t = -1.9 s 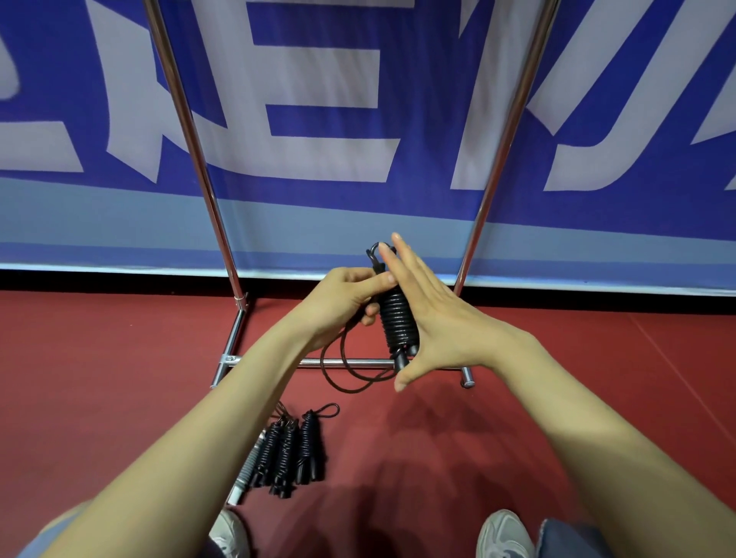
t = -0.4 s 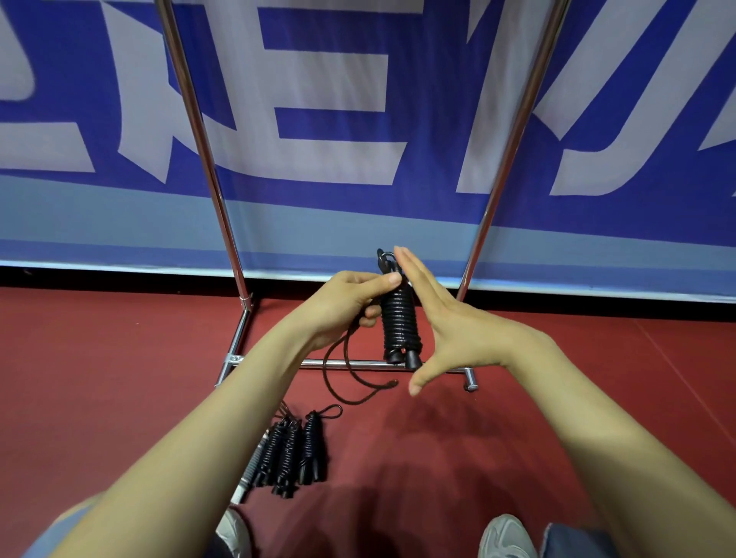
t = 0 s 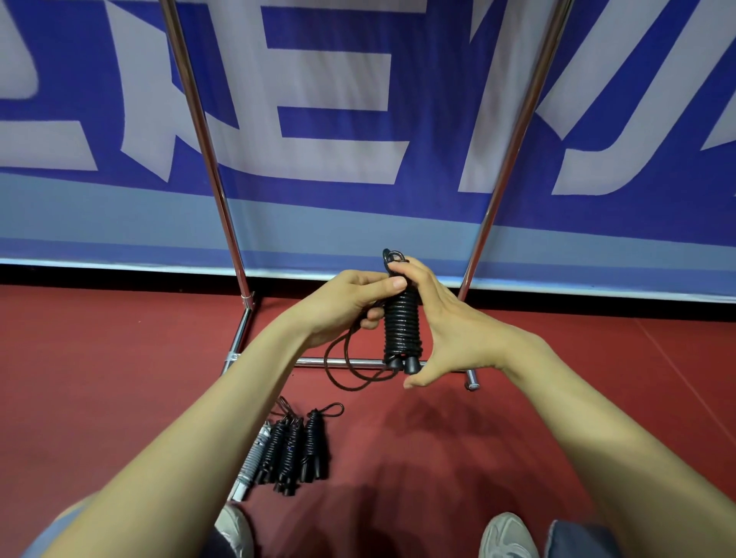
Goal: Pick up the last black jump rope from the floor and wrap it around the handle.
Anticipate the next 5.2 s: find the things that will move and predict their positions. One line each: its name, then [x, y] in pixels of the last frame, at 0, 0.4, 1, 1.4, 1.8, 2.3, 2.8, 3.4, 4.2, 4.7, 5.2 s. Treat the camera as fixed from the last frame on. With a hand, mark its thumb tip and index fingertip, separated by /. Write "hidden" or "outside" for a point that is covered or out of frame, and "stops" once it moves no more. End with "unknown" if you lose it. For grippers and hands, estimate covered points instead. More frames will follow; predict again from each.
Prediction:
black jump rope: [401, 319] [398, 317] [401, 308] [400, 300] [414, 281] [426, 302] [423, 346] [449, 278] [421, 361] [443, 286] [440, 291]
left hand: [405, 282]/[412, 296] [400, 279]/[406, 296] [395, 271]/[406, 287] [391, 266]/[396, 290] [389, 271]/[406, 264] [378, 312]/[381, 315] [396, 307]/[398, 312] [406, 286]/[419, 278] [372, 352]/[382, 356] [401, 306]/[424, 278] [404, 308]/[422, 297]

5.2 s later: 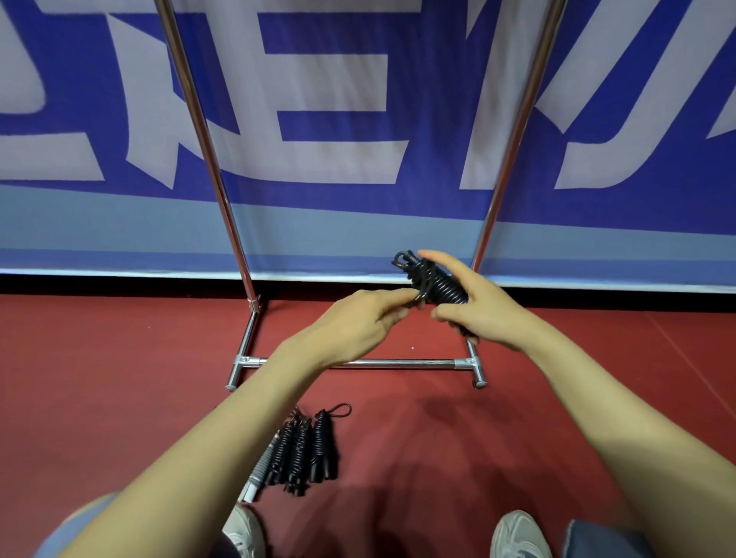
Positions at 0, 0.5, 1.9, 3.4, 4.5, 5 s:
black jump rope: [442, 289] [437, 306] [436, 313] [411, 313] stops
left hand: [405, 307]/[424, 295] [417, 284]/[430, 281] [396, 290]/[407, 280] [411, 293]/[412, 273] [410, 294]/[411, 283] [406, 286]/[392, 269]
right hand: [434, 313]/[414, 249] [432, 325]/[425, 283] [438, 340]/[404, 272] [406, 307]/[404, 245] [418, 265]/[421, 265] [421, 262]/[409, 242]

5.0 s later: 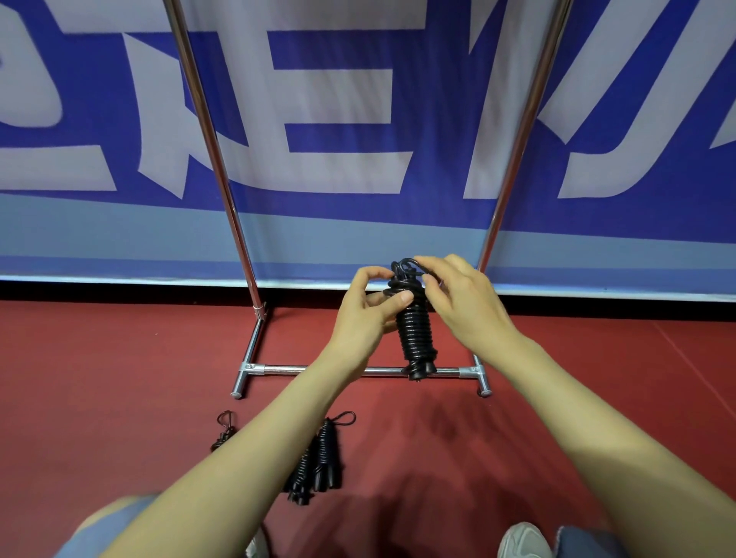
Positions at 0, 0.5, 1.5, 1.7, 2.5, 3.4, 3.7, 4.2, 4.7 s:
black jump rope: [414, 326] [408, 333] [399, 350] [404, 342] [399, 342] [393, 348] [395, 353] [399, 366] [397, 365]
left hand: [411, 295]/[397, 278] [413, 308]/[407, 279] [409, 323]/[411, 295] [409, 314]/[405, 289] [417, 321]/[413, 289] [419, 325]/[420, 301] [423, 318]/[418, 311] [417, 336]/[415, 326] [433, 324]/[433, 327]
right hand: [425, 272]/[413, 251] [425, 292]/[417, 283] [419, 302]/[415, 294] [415, 286]/[417, 282] [420, 294]/[419, 289] [416, 295]/[416, 294] [410, 289]/[414, 292] [429, 267]/[428, 270] [415, 281]/[417, 284]

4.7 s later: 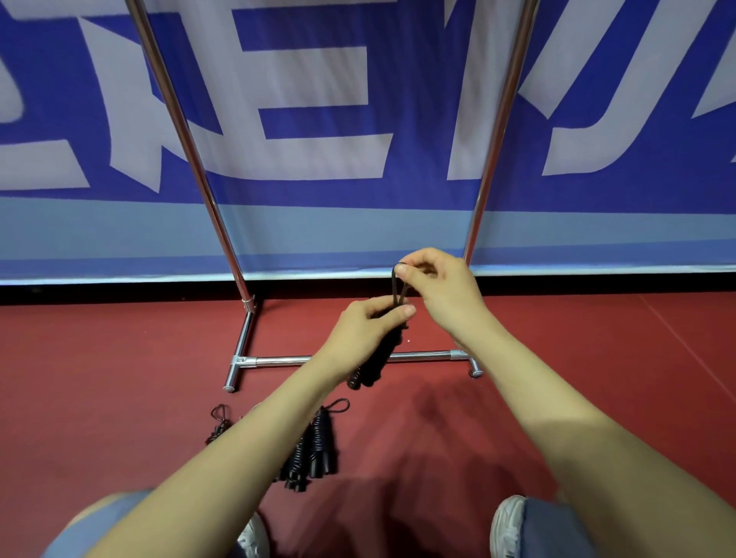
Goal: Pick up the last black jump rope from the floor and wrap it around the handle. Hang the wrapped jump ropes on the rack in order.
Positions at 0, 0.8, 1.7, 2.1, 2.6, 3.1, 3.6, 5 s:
black jump rope: [379, 351] [383, 362] [381, 432] [390, 439] [384, 419] [384, 369] [298, 172] outside
black jump rope: [322, 442] [322, 442] [322, 442] [324, 445] [342, 432] [308, 356] [212, 165] outside
left hand: [414, 308]/[415, 312] [387, 356]/[376, 333] [329, 407]/[328, 396] [338, 406]/[337, 397] [344, 406]/[342, 411] [320, 292]/[319, 296] [197, 36]/[209, 56] outside
right hand: [394, 266]/[396, 269] [368, 315]/[365, 318] [360, 392]/[358, 395] [375, 396]/[370, 397] [385, 403]/[376, 402] [373, 298]/[368, 285] [277, 35]/[281, 15] outside

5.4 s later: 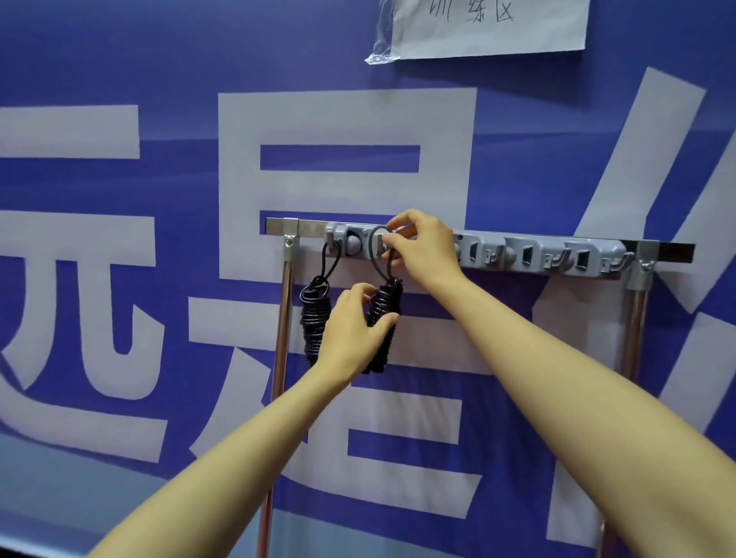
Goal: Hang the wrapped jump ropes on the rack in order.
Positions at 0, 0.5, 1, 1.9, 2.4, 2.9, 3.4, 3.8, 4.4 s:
black jump rope: [384, 322] [381, 329] [375, 348] stops
left hand: [397, 312]/[377, 288] [390, 326]/[373, 308] [370, 422]/[368, 386] outside outside outside outside outside [435, 454]/[447, 460]
right hand: [387, 234]/[387, 229] [387, 258]/[383, 243] [435, 371]/[424, 331] outside outside outside outside outside [486, 465]/[510, 449]

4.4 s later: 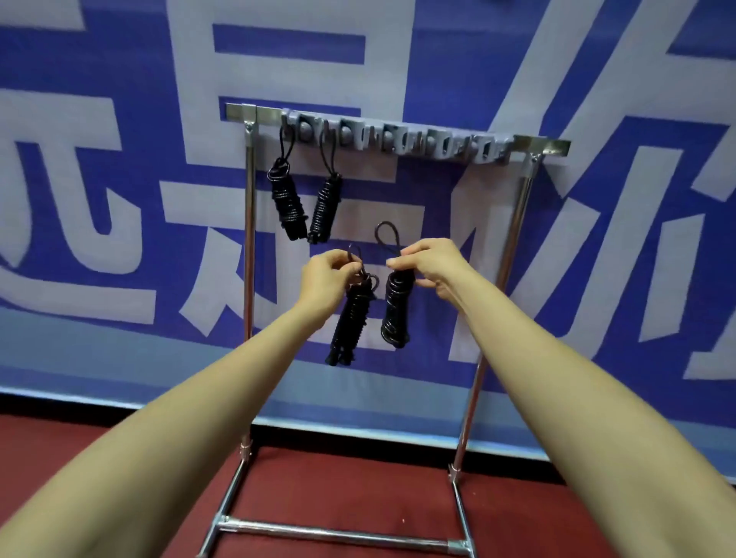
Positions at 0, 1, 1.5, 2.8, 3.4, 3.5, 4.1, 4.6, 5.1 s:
black jump rope: [397, 305] [382, 212] [380, 223] [364, 213] [364, 213] [364, 213] [364, 213] hidden hidden
black jump rope: [351, 321] [351, 238] [351, 243] [410, 216] [409, 210] [405, 216] [405, 216] hidden hidden
left hand: [355, 266]/[362, 268] [347, 170]/[351, 173] [349, 175]/[354, 175] [423, 182]/[412, 165] [405, 219]/[402, 198] [403, 235]/[401, 218] [318, 473]/[312, 441] outside outside
right hand: [384, 268]/[398, 258] [358, 162]/[374, 160] [369, 164]/[390, 167] [423, 129]/[420, 135] [427, 174]/[429, 154] [426, 196]/[426, 173] [376, 450]/[370, 414] outside outside

